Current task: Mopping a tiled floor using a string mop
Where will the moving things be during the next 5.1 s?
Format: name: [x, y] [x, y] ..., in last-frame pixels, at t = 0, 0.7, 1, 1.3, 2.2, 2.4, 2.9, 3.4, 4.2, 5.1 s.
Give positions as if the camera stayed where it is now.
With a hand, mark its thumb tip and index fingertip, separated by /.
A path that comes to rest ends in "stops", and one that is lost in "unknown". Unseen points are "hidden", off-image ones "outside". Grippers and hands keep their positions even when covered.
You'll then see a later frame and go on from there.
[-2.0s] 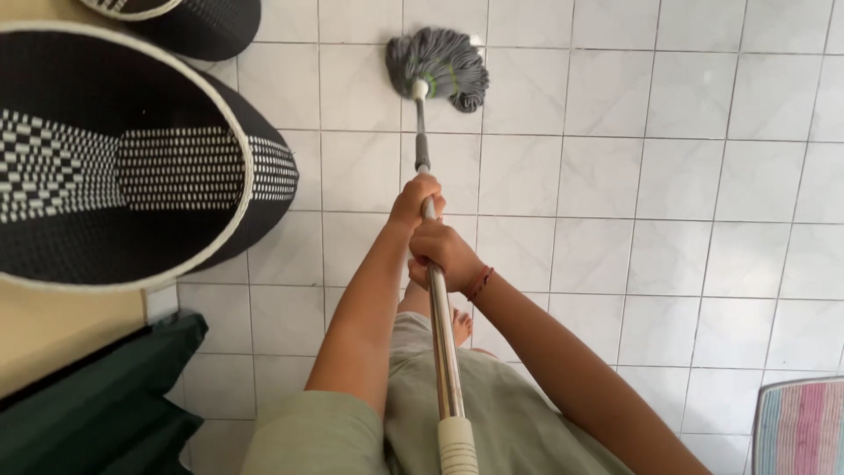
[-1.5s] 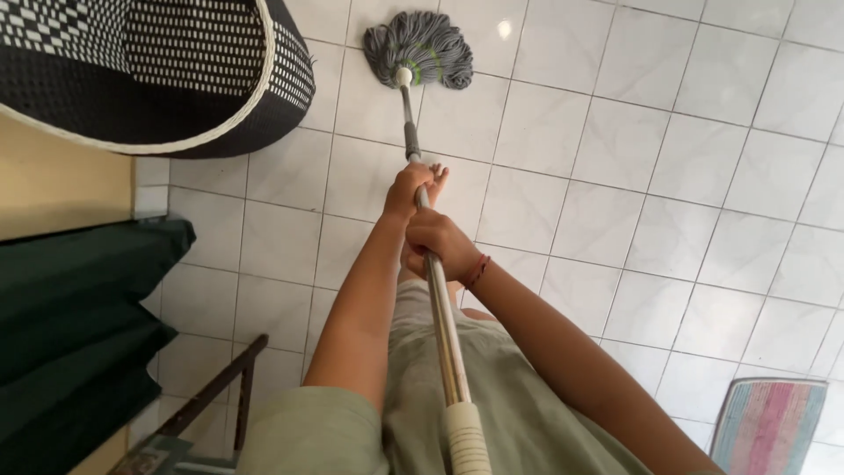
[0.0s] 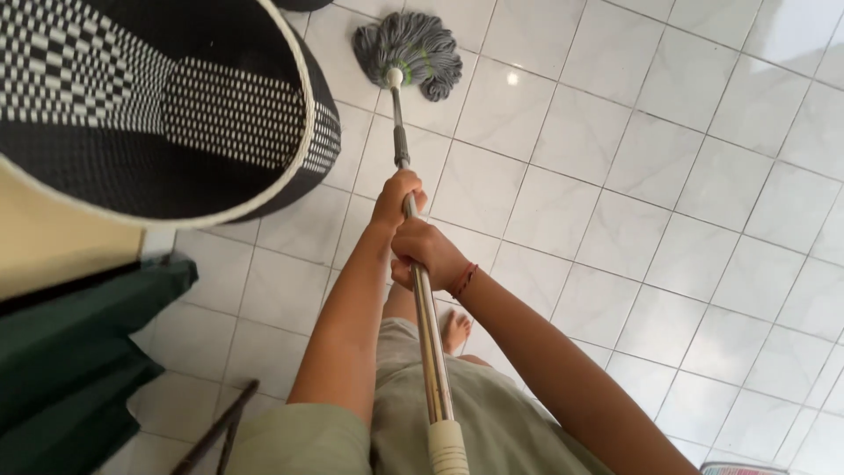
grey string mop with metal handle: [401, 145] [397, 253] [376, 182] [357, 130] [394, 272] [398, 296] [375, 238] [364, 207] [406, 357] [421, 271]
left hand: [419, 194]/[408, 199] [424, 272]/[418, 280] [405, 219]/[397, 225] [386, 180]/[375, 184] [412, 296]/[401, 300] [421, 316]/[411, 318] [387, 270]/[377, 272] [374, 246]/[363, 248] [412, 364]/[414, 347] [422, 296]/[412, 297]
right hand: [388, 263]/[414, 265] [406, 381]/[429, 381] [376, 302]/[401, 303] [352, 238]/[376, 243] [385, 399]/[410, 405] [386, 423]/[411, 428] [352, 362]/[374, 370] [329, 322]/[352, 335] outside [368, 425]/[391, 422]

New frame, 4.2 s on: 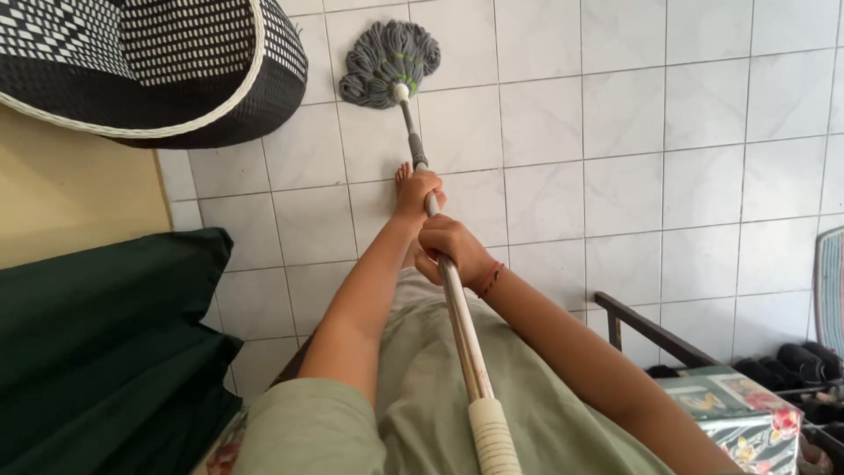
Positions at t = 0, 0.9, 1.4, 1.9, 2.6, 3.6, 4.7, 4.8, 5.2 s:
grey string mop with metal handle: [417, 149] [385, 27] [396, 46] [482, 135] [494, 19] [570, 111] outside outside [628, 23]
left hand: [439, 196]/[435, 181] [416, 109]/[406, 112] [424, 118]/[415, 119] [512, 182]/[488, 186] [519, 92]/[496, 95] [576, 171]/[555, 167] [587, 25]/[566, 31] [589, 31]/[570, 35] [619, 93]/[595, 98]
right hand: [416, 253]/[441, 260] [362, 102]/[388, 103] [387, 140]/[419, 153] [497, 247]/[524, 261] [512, 117]/[531, 133] [594, 211]/[617, 230] [603, 24]/[626, 43] [607, 31]/[632, 48] [650, 118]/[671, 137]

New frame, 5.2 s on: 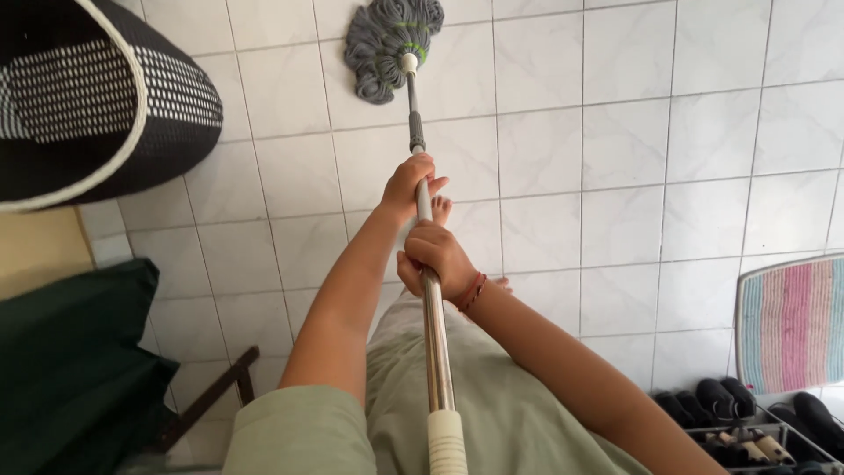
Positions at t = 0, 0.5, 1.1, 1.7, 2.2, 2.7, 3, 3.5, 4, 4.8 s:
grey string mop with metal handle: [417, 131] [479, 224] [492, 97] [518, 91] [603, 218] [612, 163] [615, 71] [636, 84] [720, 212] [738, 81]
left hand: [446, 180]/[422, 185] [497, 254]/[476, 256] [507, 150]/[485, 154] [527, 148]/[506, 152] [598, 245]/[578, 247] [599, 207]/[583, 208] [603, 129]/[581, 134] [625, 143]/[601, 149] [696, 245]/[673, 249] [699, 141]/[681, 147]
right hand: [399, 252]/[425, 269] [474, 347]/[496, 363] [499, 205]/[520, 226] [535, 202]/[556, 222] [630, 342]/[649, 362] [649, 278]/[662, 299] [645, 175]/[661, 199] [676, 198]/[691, 220] [770, 339]/[787, 358] [815, 196]/[814, 216]

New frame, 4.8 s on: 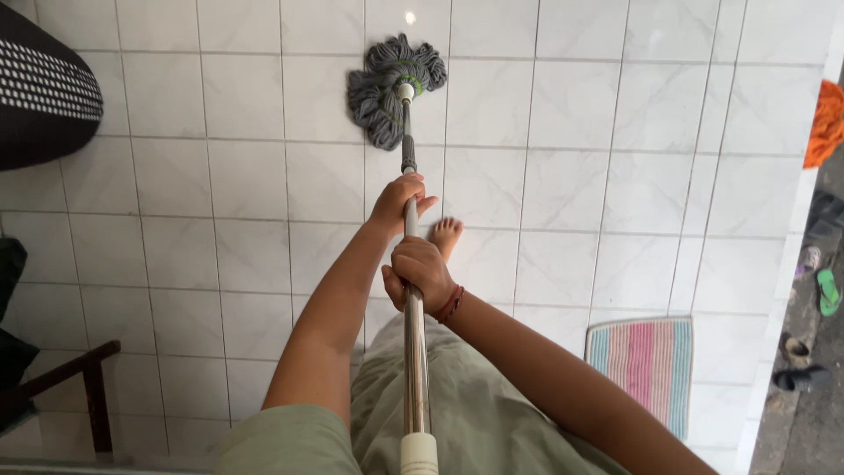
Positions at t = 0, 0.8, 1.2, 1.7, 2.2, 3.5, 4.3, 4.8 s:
grey string mop with metal handle: [409, 153] [457, 182] [512, 266] [514, 207] [528, 124] [638, 249] [677, 136] [726, 275]
left hand: [433, 201]/[414, 204] [477, 228]/[458, 229] [523, 297]/[499, 296] [517, 248]/[498, 248] [530, 182]/[509, 183] [611, 279]/[592, 280] [643, 193]/[623, 195] [691, 304]/[672, 308]
right hand: [385, 268]/[405, 285] [450, 299]/[472, 319] [509, 393]/[526, 413] [517, 333]/[526, 347] [540, 232]/[550, 255] [650, 375]/[651, 388] [704, 244]/[715, 270] [755, 407]/[761, 423]

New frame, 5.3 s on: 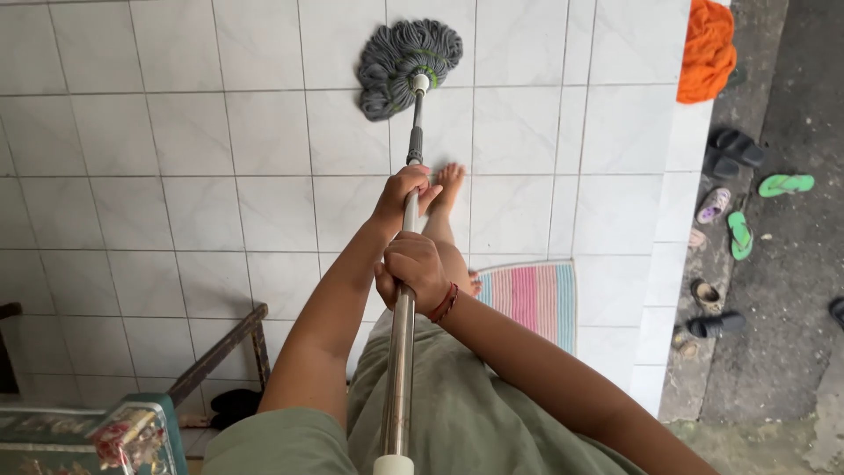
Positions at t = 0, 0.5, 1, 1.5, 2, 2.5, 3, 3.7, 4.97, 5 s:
grey string mop with metal handle: [415, 145] outside [459, 36] [557, 161] [578, 64] outside [626, 97] [655, 99] [694, 134] [695, 141]
left hand: [439, 189]/[416, 198] [445, 70]/[420, 77] [480, 111]/[454, 115] [558, 209]/[535, 211] [560, 133]/[541, 134] [585, 51]/[563, 51] [601, 161]/[582, 159] [620, 163]/[603, 159] [650, 197]/[630, 188] [651, 204]/[631, 194]
right hand: [377, 263]/[398, 282] [386, 69]/[410, 103] [444, 139]/[464, 169] [553, 279]/[567, 303] [589, 166]/[586, 195] [640, 22]/[637, 65] [632, 203]/[631, 230] [643, 201]/[635, 227] [677, 228]/[664, 254] [675, 237]/[663, 263]

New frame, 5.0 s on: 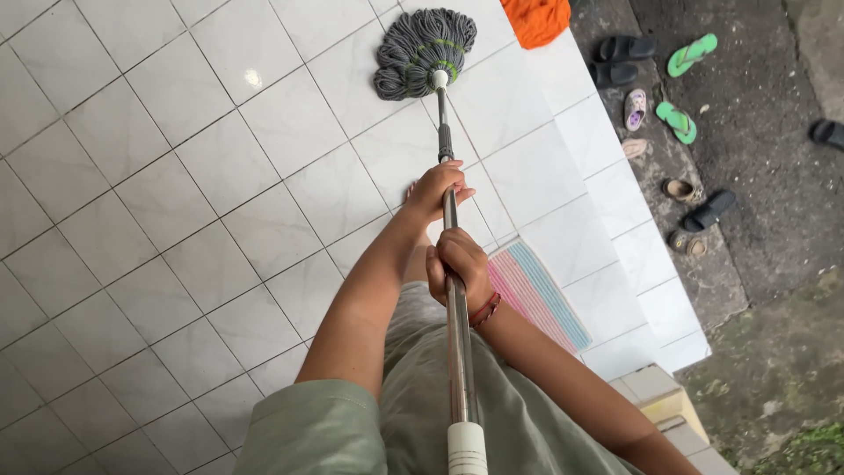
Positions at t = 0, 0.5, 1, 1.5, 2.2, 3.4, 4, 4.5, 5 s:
grey string mop with metal handle: [444, 141] [473, 83] outside [540, 102] [561, 178] [481, 267] [441, 240] [396, 222] [379, 307]
left hand: [475, 192]/[453, 193] [485, 141]/[473, 141] [523, 67]/[507, 67] [562, 168]/[547, 165] [569, 226]/[564, 228] [509, 295]/[507, 295] [478, 271]/[478, 272] [442, 257]/[439, 258] [434, 318]/[428, 321]
right hand: [433, 247]/[443, 269] [457, 177]/[464, 203] [527, 59]/[532, 93] [592, 205]/[595, 233] [616, 299]/[618, 320] [511, 402]/[522, 420] [456, 378]/[469, 391] [378, 351]/[398, 369] [382, 457]/[404, 465]

